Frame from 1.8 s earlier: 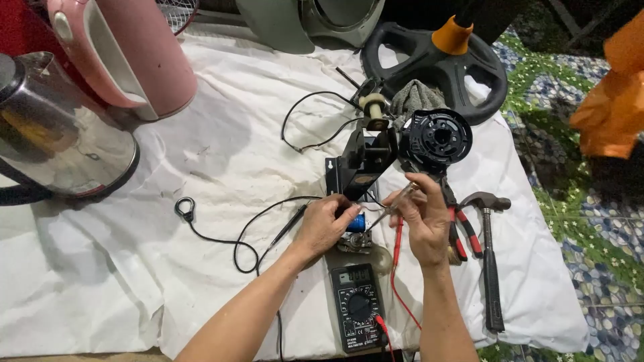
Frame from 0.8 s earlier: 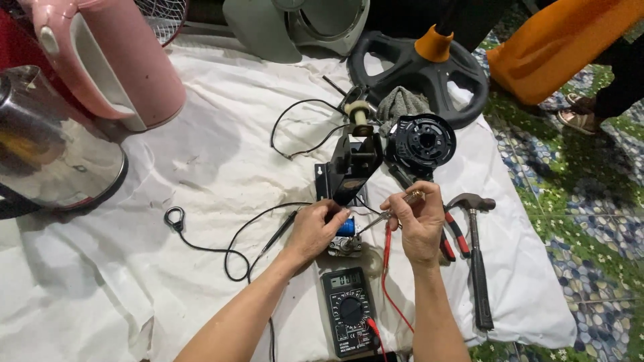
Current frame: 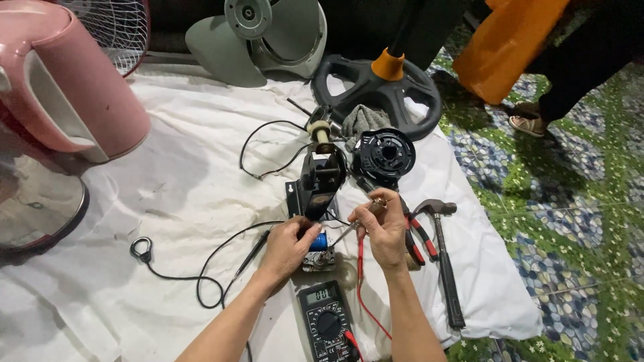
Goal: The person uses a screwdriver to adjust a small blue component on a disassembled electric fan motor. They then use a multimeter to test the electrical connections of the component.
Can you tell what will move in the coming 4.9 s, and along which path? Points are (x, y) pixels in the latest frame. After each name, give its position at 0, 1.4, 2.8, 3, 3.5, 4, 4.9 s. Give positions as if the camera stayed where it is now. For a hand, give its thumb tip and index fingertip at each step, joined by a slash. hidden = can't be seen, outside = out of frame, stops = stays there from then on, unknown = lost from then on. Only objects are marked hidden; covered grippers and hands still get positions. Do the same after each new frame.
right hand: (360, 207)/(370, 195) (362, 203)/(372, 194) (330, 246)/(325, 244) (331, 249)/(331, 243) (325, 250)/(334, 246) (332, 247)/(329, 237) (331, 224)/(333, 210)

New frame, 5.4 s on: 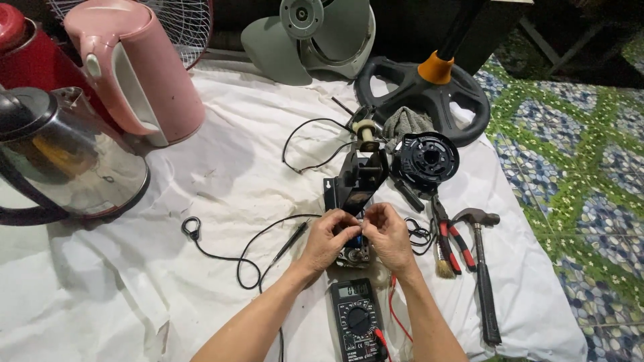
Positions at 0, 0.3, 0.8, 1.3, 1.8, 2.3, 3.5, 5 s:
right hand: (364, 223)/(368, 212) (357, 221)/(358, 216) (360, 220)/(359, 222) (359, 220)/(358, 220) stops

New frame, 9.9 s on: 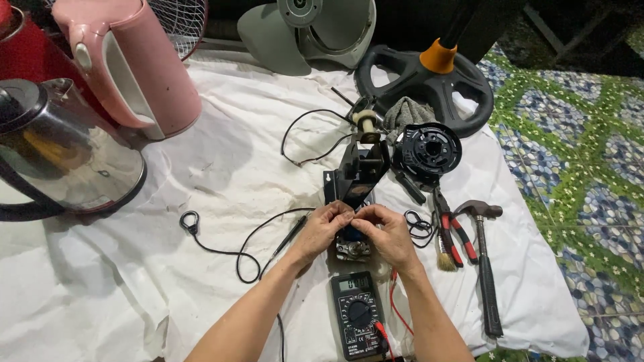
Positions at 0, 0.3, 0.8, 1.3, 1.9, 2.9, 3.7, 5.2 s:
clear-handled tester screwdriver: hidden hidden hidden hidden hidden hidden (379, 234) (360, 209)
left hand: (355, 211)/(355, 220) (357, 214)/(356, 223) (352, 210)/(353, 217) (356, 213)/(355, 219) (340, 201)/(345, 205) (340, 203)/(342, 204) (339, 202)/(345, 204) (338, 234)/(342, 226)
right hand: (350, 221)/(352, 216) (349, 221)/(352, 218) (350, 219)/(353, 214) (353, 219)/(355, 216) (349, 232)/(351, 228) (343, 237)/(345, 237) (385, 225)/(390, 220) (367, 201)/(365, 195)

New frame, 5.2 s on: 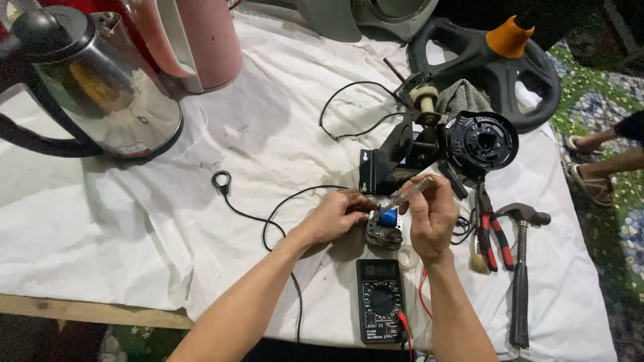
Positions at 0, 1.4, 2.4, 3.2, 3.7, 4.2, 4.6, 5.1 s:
right hand: (414, 188)/(412, 180) (398, 195)/(401, 184) (400, 197)/(410, 168) (392, 196)/(414, 170) (400, 196)/(402, 177) (405, 197)/(403, 176) (403, 194)/(415, 179) (411, 195)/(405, 175)

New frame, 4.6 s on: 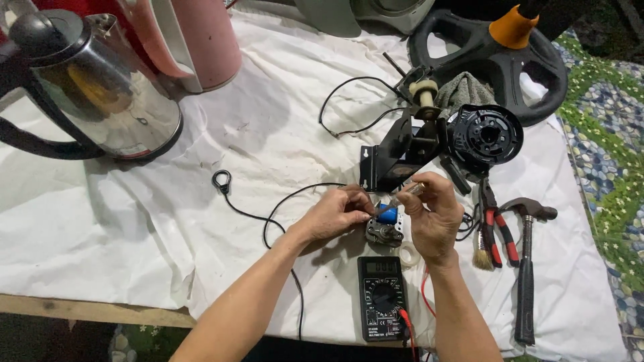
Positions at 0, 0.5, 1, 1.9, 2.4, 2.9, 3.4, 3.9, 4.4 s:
right hand: (402, 191)/(414, 176) (409, 191)/(403, 171) (407, 194)/(404, 173) (419, 188)/(421, 174) (410, 190)/(409, 163) (416, 186)/(425, 170) (421, 188)/(419, 173) (416, 190)/(413, 174) (408, 191)/(405, 171)

